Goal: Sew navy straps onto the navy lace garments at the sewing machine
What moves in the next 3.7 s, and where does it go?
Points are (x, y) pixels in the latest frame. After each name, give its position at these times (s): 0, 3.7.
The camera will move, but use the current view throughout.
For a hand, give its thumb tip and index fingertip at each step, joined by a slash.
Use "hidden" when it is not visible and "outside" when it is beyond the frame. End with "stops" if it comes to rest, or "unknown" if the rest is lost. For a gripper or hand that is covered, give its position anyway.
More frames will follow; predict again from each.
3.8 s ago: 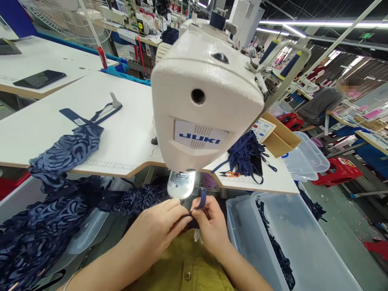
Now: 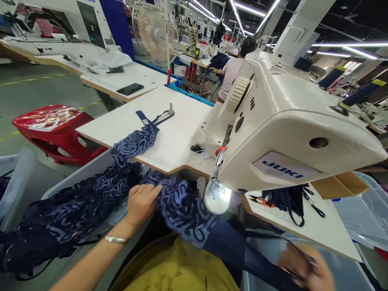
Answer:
left hand: (164, 196)/(164, 189) (275, 219)/(292, 215)
right hand: (273, 236)/(268, 236) outside

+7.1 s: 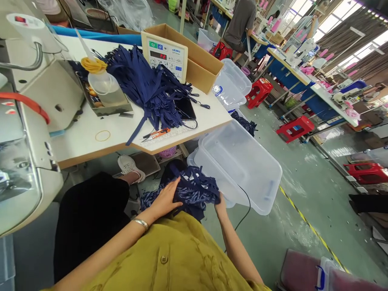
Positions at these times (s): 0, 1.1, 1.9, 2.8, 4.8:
bundle of navy lace garments: (185, 192) (182, 192) (179, 195) (172, 189) (174, 208)
left hand: (182, 198)/(183, 186) (171, 178)/(171, 176) (181, 188)/(179, 182) (174, 184)/(175, 180) (192, 219)/(194, 206)
right hand: (212, 185)/(210, 181) (203, 182)/(203, 180) (200, 191)/(197, 188) (180, 205)/(176, 201) (232, 183)/(230, 178)

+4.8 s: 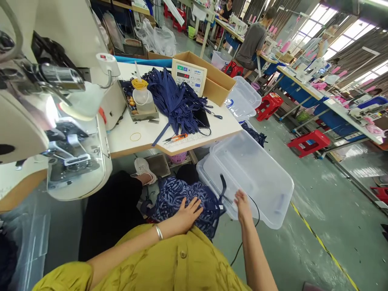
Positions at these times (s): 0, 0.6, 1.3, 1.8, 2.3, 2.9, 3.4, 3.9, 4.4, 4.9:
bundle of navy lace garments: (187, 205) (180, 206) (133, 219) stops
navy lace garment: hidden hidden (163, 199) (116, 211) (80, 226) (83, 191) (86, 191) (89, 192) (91, 192) (88, 194)
left hand: (201, 220)/(203, 208) (169, 212)/(169, 211) (135, 185)/(143, 181) (98, 222)/(104, 216) (72, 240)/(79, 217) (71, 208)/(71, 185) (75, 206)/(65, 184) (72, 204)/(68, 181) (71, 206)/(69, 180) (75, 205)/(63, 182)
right hand: (241, 189)/(240, 185) (177, 182)/(176, 184) (180, 203)/(181, 208) (106, 230)/(106, 211) (94, 232)/(85, 217) (96, 172)/(106, 171) (92, 166)/(88, 166) (92, 163)/(93, 173) stops

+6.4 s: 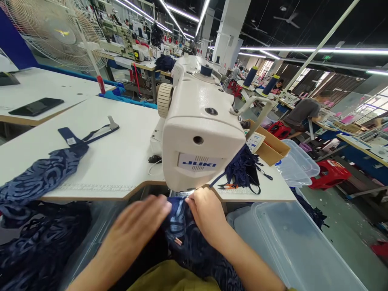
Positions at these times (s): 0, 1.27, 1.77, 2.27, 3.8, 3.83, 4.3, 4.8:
navy lace garment: (185, 230) (187, 225) hidden hidden (192, 222) (192, 222) (194, 221) (195, 220)
navy strap: hidden hidden hidden (240, 152) (217, 178) (217, 178) (215, 179) hidden
right hand: (188, 199)/(188, 205) (192, 189)/(192, 188) (225, 162)/(223, 165) (240, 148)/(239, 150) (193, 191)/(197, 189) (193, 191)/(197, 189) (196, 188)/(195, 187) (189, 185)/(188, 186)

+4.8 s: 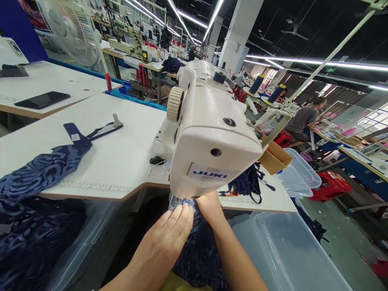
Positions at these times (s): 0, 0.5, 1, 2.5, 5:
left hand: (182, 225)/(193, 213) (189, 221)/(195, 208) stops
right hand: (191, 191)/(190, 192) (190, 185)/(185, 189) (190, 185)/(184, 179) (193, 187)/(186, 179) (213, 222)/(209, 215)

